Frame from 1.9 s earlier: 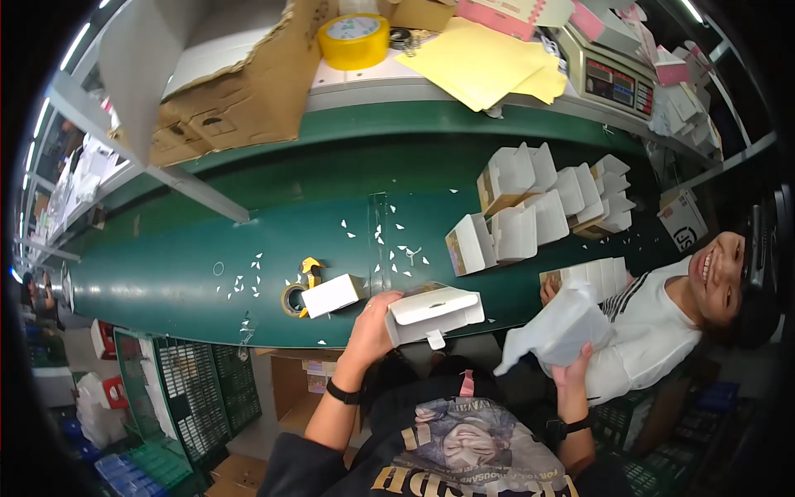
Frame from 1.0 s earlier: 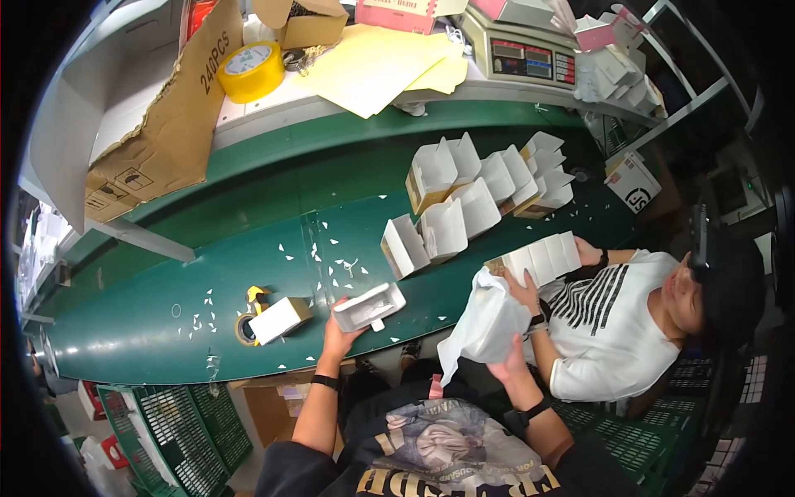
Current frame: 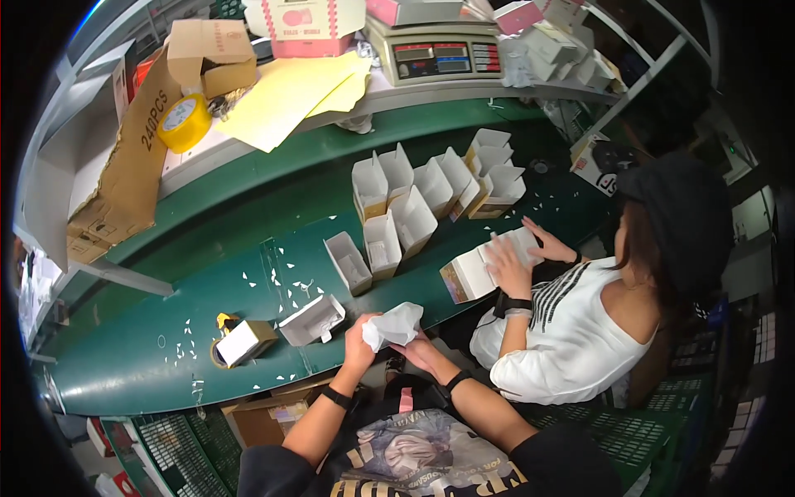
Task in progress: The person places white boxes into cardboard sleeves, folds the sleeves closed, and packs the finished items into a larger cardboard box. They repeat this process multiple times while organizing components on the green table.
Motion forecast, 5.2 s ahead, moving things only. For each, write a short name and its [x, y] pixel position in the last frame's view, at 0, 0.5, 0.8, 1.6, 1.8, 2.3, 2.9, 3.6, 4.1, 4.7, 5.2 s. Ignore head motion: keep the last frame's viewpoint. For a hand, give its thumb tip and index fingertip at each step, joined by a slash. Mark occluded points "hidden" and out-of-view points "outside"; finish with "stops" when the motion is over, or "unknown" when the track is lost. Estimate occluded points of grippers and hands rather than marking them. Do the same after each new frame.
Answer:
white item in thin wrapping: [394, 327] [394, 330] [384, 324] [377, 326] [374, 325] [381, 318] [383, 308] [387, 313] [386, 316] [392, 311] [387, 317]
left hand: [380, 326]/[382, 315] [381, 329]/[386, 321] [364, 329]/[367, 312] [353, 340]/[349, 328] [350, 335]/[348, 324] [370, 329]/[354, 311] [371, 314]/[370, 307] [363, 318]/[368, 311] [362, 310]/[357, 310] [394, 329]/[389, 297] [393, 334]/[377, 316]
right hand: [400, 335]/[396, 319] [395, 339]/[396, 319] [405, 331]/[408, 300] [409, 313]/[405, 306] [402, 314]/[404, 309] [405, 316]/[407, 305] [394, 315]/[393, 303] [402, 305]/[399, 298] [402, 304]/[406, 291] [401, 328]/[394, 301] [396, 329]/[395, 305]

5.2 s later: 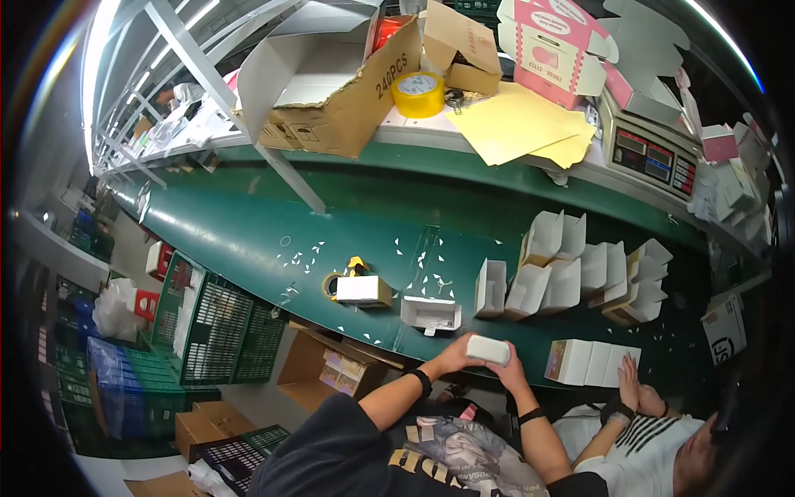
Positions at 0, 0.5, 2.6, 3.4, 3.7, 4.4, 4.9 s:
white and gold product box: [431, 314] [431, 314] [424, 321] [408, 329] stops
white item in thin wrapping: [488, 350] [442, 344] [424, 321] [408, 330] hidden hidden hidden
left hand: [482, 366]/[481, 344] [427, 320]/[426, 312] [406, 317]/[401, 313] [393, 307]/[395, 306] [391, 338]/[394, 319] [390, 337]/[399, 321] [392, 338]/[403, 320]
right hand: [487, 364]/[500, 345] [455, 326]/[461, 318] [445, 336]/[457, 328] [430, 315]/[437, 311] [416, 344]/[423, 331] [410, 342]/[413, 325] [411, 344]/[413, 325]

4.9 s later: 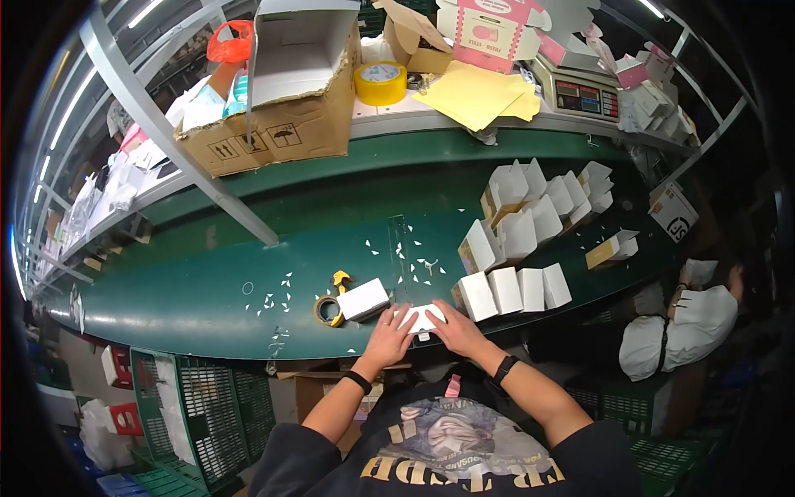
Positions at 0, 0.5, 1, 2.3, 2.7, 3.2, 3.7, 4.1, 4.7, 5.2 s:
white and gold product box: [424, 318] [424, 319] [423, 315] [423, 310] [427, 301] [446, 363] [481, 390] [445, 415] [469, 416] [372, 412]
white and gold product box: [363, 299] [363, 299] [363, 299] [363, 299] [363, 299] [363, 299] [373, 296] [353, 420] [352, 408] [374, 400]
left hand: [413, 335]/[416, 313] [413, 342]/[416, 318] [416, 336]/[414, 309] [422, 334]/[420, 304] [431, 320]/[425, 295] [432, 362]/[429, 329] [373, 315]/[355, 294] [327, 427]/[321, 417] [334, 400]/[326, 409] [334, 410]/[335, 410]
right hand: [434, 331]/[428, 312] [436, 337]/[427, 316] [439, 344]/[439, 321] [427, 321]/[431, 335] [455, 325]/[454, 335] [455, 372]/[451, 341] [486, 391]/[487, 374] [450, 418]/[448, 400] [475, 420]/[476, 412] [375, 412]/[376, 405]

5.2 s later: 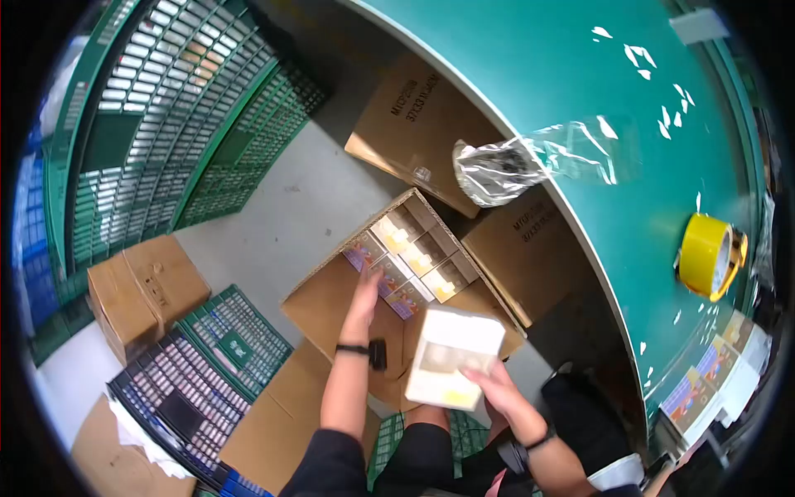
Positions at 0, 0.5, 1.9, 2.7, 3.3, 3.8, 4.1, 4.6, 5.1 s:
white and gold product box: [453, 359] [434, 289] hidden hidden hidden hidden hidden hidden hidden
white and gold product box: hidden hidden [698, 391] [688, 388] [684, 438] [689, 428] [714, 368] [709, 364] [672, 386]
white and gold product box: [689, 445] [689, 445] [689, 445] [689, 445] [689, 445] [689, 445] [689, 446] [676, 443] [695, 478]
left hand: [379, 270]/[372, 260] [344, 452]/[344, 443] [671, 432]/[692, 413] [675, 409]/[711, 390] [709, 453]/[728, 411] [704, 447]/[722, 407] [707, 391]/[733, 370] [708, 386]/[736, 349] [706, 384]/[706, 332]
right hand: [465, 371]/[465, 350] [442, 266]/[439, 274] [637, 470]/[639, 461] [668, 457]/[676, 447] [680, 449]/[699, 406] [672, 449]/[688, 422] [676, 454]/[687, 449] [670, 448]/[678, 449] unknown

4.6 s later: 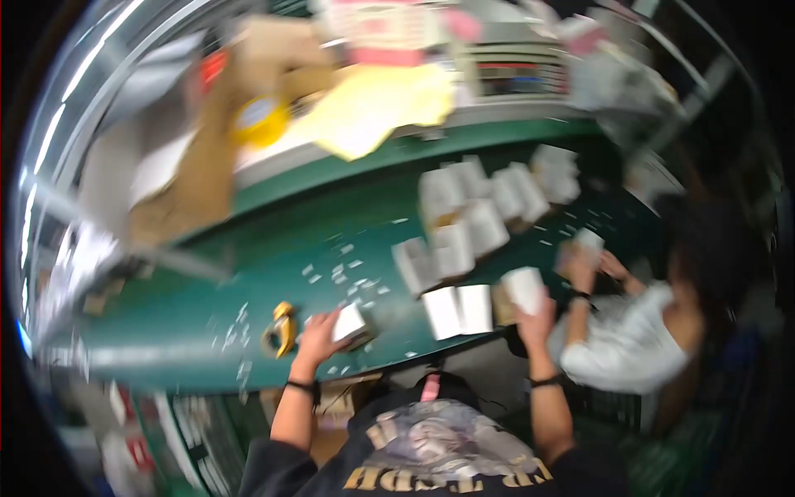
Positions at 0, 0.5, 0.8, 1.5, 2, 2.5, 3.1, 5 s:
white and gold product box: [350, 327] [342, 362] [323, 415] outside outside outside outside [346, 418]
white and gold product box: [519, 296] [444, 350] [424, 391] [352, 433] [358, 402] [358, 405] [363, 403] [359, 392]
left hand: [348, 340]/[339, 308] [335, 348]/[335, 324] [307, 402]/[320, 386] outside outside outside outside [298, 446]/[296, 447]
right hand: [516, 307]/[538, 287] [483, 344]/[495, 302] [434, 355]/[429, 335] [351, 424]/[350, 419] [354, 401]/[366, 391] [361, 392]/[371, 383] [368, 391]/[375, 388] [335, 422]/[343, 416]

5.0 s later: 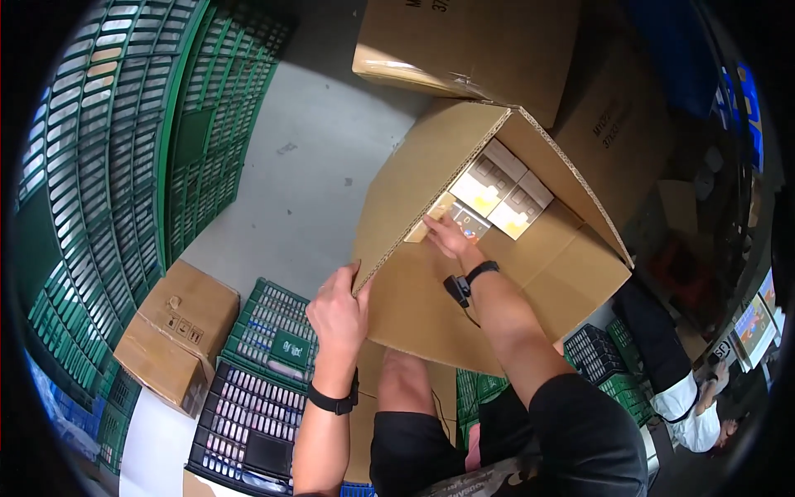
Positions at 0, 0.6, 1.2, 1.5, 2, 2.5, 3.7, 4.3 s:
white and gold product box: [445, 221] [410, 204] hidden hidden hidden hidden hidden hidden
bunch of white and gold boxes: [747, 329] [747, 329] [747, 329] [747, 329] [736, 325] [735, 332] [738, 381] [542, 351]
left hand: [365, 273]/[354, 269] [365, 264]/[357, 263] [666, 380]/[670, 371] [735, 335]/[747, 314] [729, 327]/[751, 294] [736, 333]/[752, 299] [713, 395]/[741, 356] [549, 369]/[526, 285]
right hand: [424, 217]/[430, 209] [437, 204]/[433, 202] [705, 363]/[708, 356] [723, 344]/[726, 345] [714, 349]/[717, 327] [709, 342]/[712, 323] [719, 377]/[722, 348] [552, 287]/[521, 269]

